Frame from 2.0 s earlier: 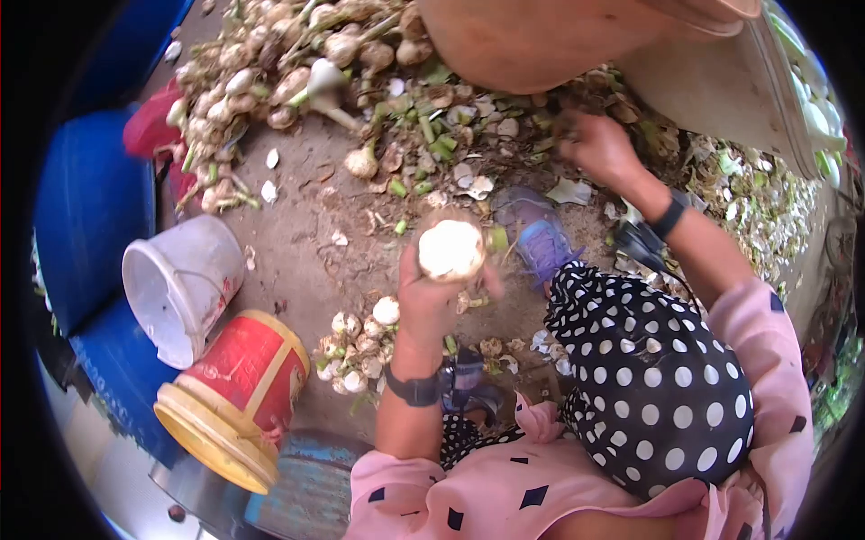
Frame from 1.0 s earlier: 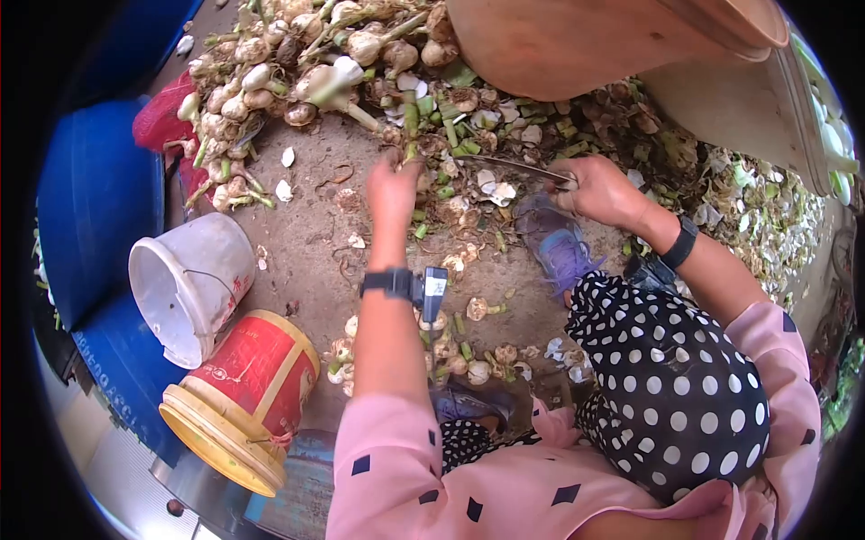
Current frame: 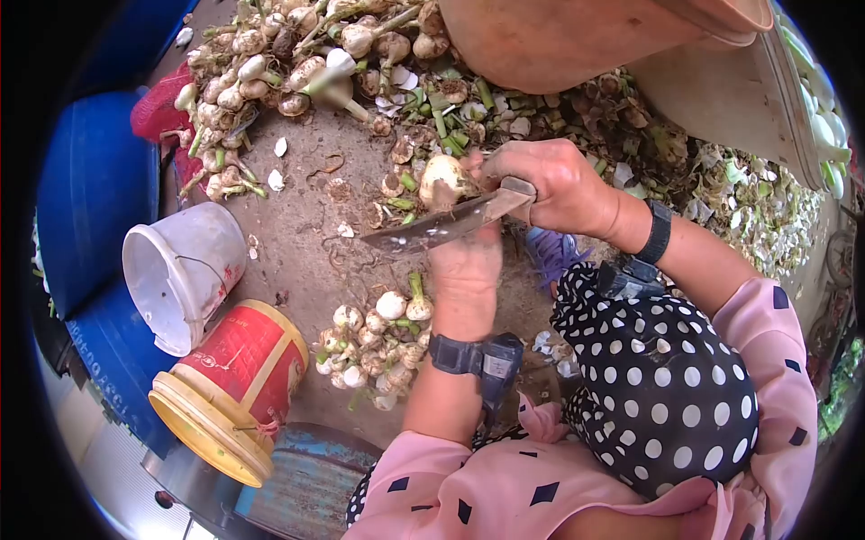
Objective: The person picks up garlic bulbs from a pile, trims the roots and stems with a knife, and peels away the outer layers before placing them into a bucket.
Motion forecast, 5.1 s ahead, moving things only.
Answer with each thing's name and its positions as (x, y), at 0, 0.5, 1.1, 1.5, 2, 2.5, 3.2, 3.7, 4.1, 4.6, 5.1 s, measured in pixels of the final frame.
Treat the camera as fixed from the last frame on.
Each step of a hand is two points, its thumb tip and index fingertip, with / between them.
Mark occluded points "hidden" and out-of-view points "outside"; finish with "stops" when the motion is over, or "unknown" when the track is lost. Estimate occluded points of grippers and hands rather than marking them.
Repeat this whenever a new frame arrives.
curved knife: (446, 224) (442, 226) (529, 137) (541, 159) (503, 171) (442, 237) (505, 104) (506, 173) (491, 163) (439, 217) (505, 71)
garlic bulb with green stem: (443, 182) (451, 195) (378, 302) (339, 315) hidden hidden hidden hidden hidden hidden hidden
plump garlic bulb: hidden hidden (204, 198) (207, 188) (321, 186) (459, 207) (504, 209) (467, 265) hidden hidden hidden
small garlic bulb with stem: hidden hidden hidden hidden hidden hidden hidden hidden (427, 235) (452, 204) (494, 212)
left hand: (437, 183)/(449, 162) (463, 227)/(465, 203) (371, 328)/(368, 287) (219, 184)/(196, 185) (369, 194)/(341, 168) (455, 242)/(447, 210) (424, 200)/(441, 180) (469, 256)/(465, 236) (439, 252)/(412, 234) (472, 228)/(479, 216) (483, 219)/(473, 168)
right hand: (502, 201)/(495, 179) (515, 191)/(509, 178) (556, 174)/(548, 152) (566, 189)/(568, 174) (531, 190)/(520, 163) (528, 211)/(510, 192) (505, 202)/(483, 173) (545, 182)/(520, 165) (538, 192)/(528, 177) (520, 196)/(499, 178) (523, 164)/(513, 154)

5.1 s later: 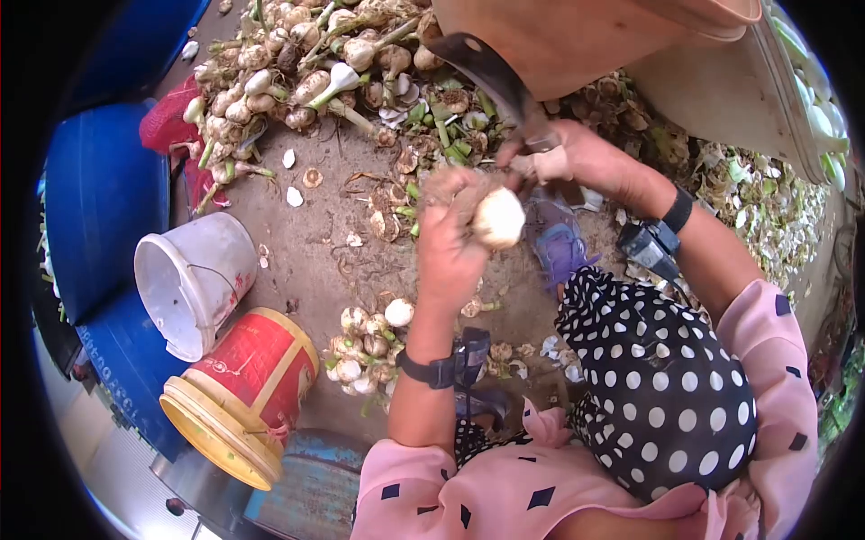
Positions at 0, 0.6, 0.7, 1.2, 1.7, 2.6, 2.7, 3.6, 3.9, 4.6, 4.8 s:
curved knife: (500, 81) (437, 153) (454, 198) (521, 173) (501, 161) (546, 130) (481, 172) (493, 187) (478, 187) (470, 166) (499, 214)
small garlic bulb with stem: (497, 219) (469, 242) (473, 258) (391, 290) (391, 290) (391, 290) (391, 290) hidden hidden hidden hidden
round white garlic bulb: hidden hidden hidden (206, 188) (278, 187) (427, 244) (474, 264) hidden hidden hidden hidden
small garlic bulb with stem: hidden hidden hidden (213, 178) (280, 162) (347, 147) (347, 147) (371, 142) (407, 160) (464, 255) (435, 294)
left hand: (483, 226)/(471, 177) (446, 211)/(450, 199) (454, 220)/(459, 211) (221, 188)/(210, 178) (278, 194)/(266, 178) (435, 257)/(435, 213) (481, 283)/(481, 235) (371, 154)/(339, 148) (412, 173)/(409, 160) (485, 252)/(481, 219) (454, 304)/(457, 296)
right hand: (521, 172)/(512, 162) (487, 206)/(467, 189) (496, 204)/(473, 187) (550, 196)/(544, 178) (533, 181)/(521, 161) (550, 155)/(541, 141) (516, 208)/(505, 195) (539, 210)/(535, 198) (530, 200)/(514, 182) (520, 202)/(511, 188) (532, 227)/(526, 211)

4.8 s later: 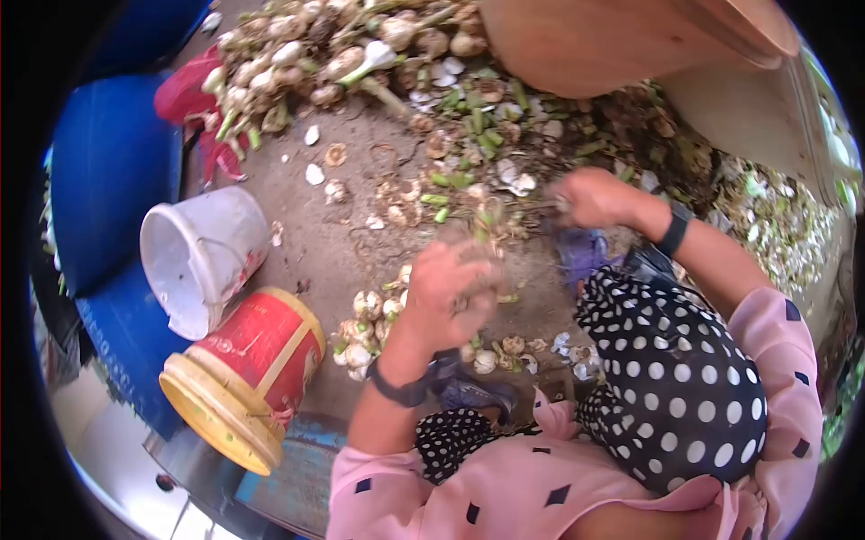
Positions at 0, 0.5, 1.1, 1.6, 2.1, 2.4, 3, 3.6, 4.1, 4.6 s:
curved knife: (530, 207) (535, 187) (545, 187) (486, 199) (554, 139) (550, 79) (557, 142) (548, 169) (606, 163) (512, 171)
large dirt-streaked garlic bulb: (346, 62) (346, 62) (345, 62) (457, 175) (493, 251) (537, 203) (411, 328) hidden hidden hidden
garlic bulb with long stalk: hidden hidden hidden hidden hidden hidden hidden hidden (402, 22) (483, 208)
left hand: (491, 292)/(496, 284) (320, 208)/(315, 181) (351, 56)/(335, 66) (467, 197)/(436, 163) (464, 250)/(477, 206) (496, 193)/(483, 143) (427, 321)/(419, 296) unknown
right hand: (562, 222)/(556, 206) (566, 216)/(562, 200) (578, 214)/(574, 195) (558, 190)/(547, 172) (579, 160)/(568, 143) (548, 179)/(526, 169) (582, 190)/(577, 181) (575, 209)/(570, 187) (620, 204)/(618, 197) (552, 187)/(544, 169)

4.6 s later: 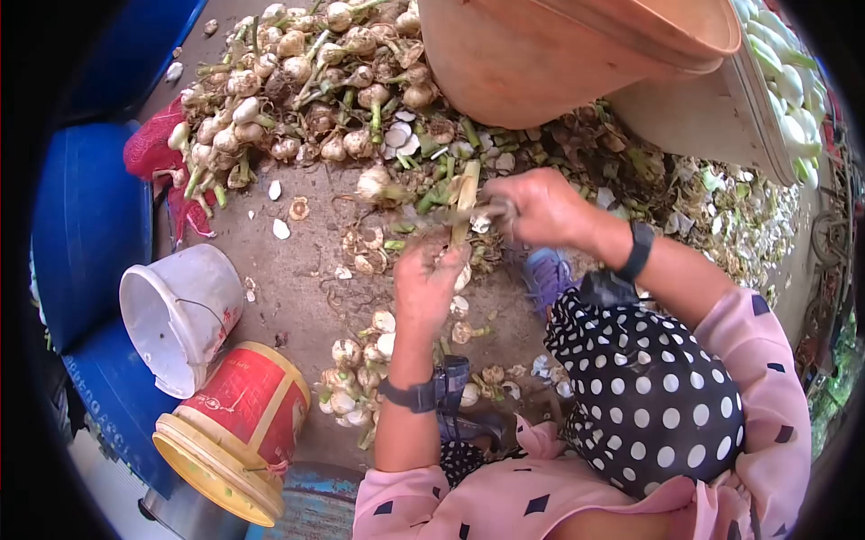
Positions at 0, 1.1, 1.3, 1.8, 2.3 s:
curved knife: (466, 213) (461, 263) (539, 143) (511, 196) (453, 246)
garlic bulb with long stalk: (443, 251) (454, 241) (397, 293) hidden hidden
dirty garlic bulb with green stem: (374, 185) (374, 185) (374, 185) (349, 189) (470, 220)
left hand: (460, 251)/(449, 231) (456, 277)/(456, 248) (401, 317)/(389, 272) (350, 212)/(341, 166) (474, 261)/(478, 251)
right hand: (506, 223)/(497, 207) (518, 221)/(513, 210) (557, 182)/(552, 164) (541, 214)/(529, 194) (522, 223)/(512, 211)

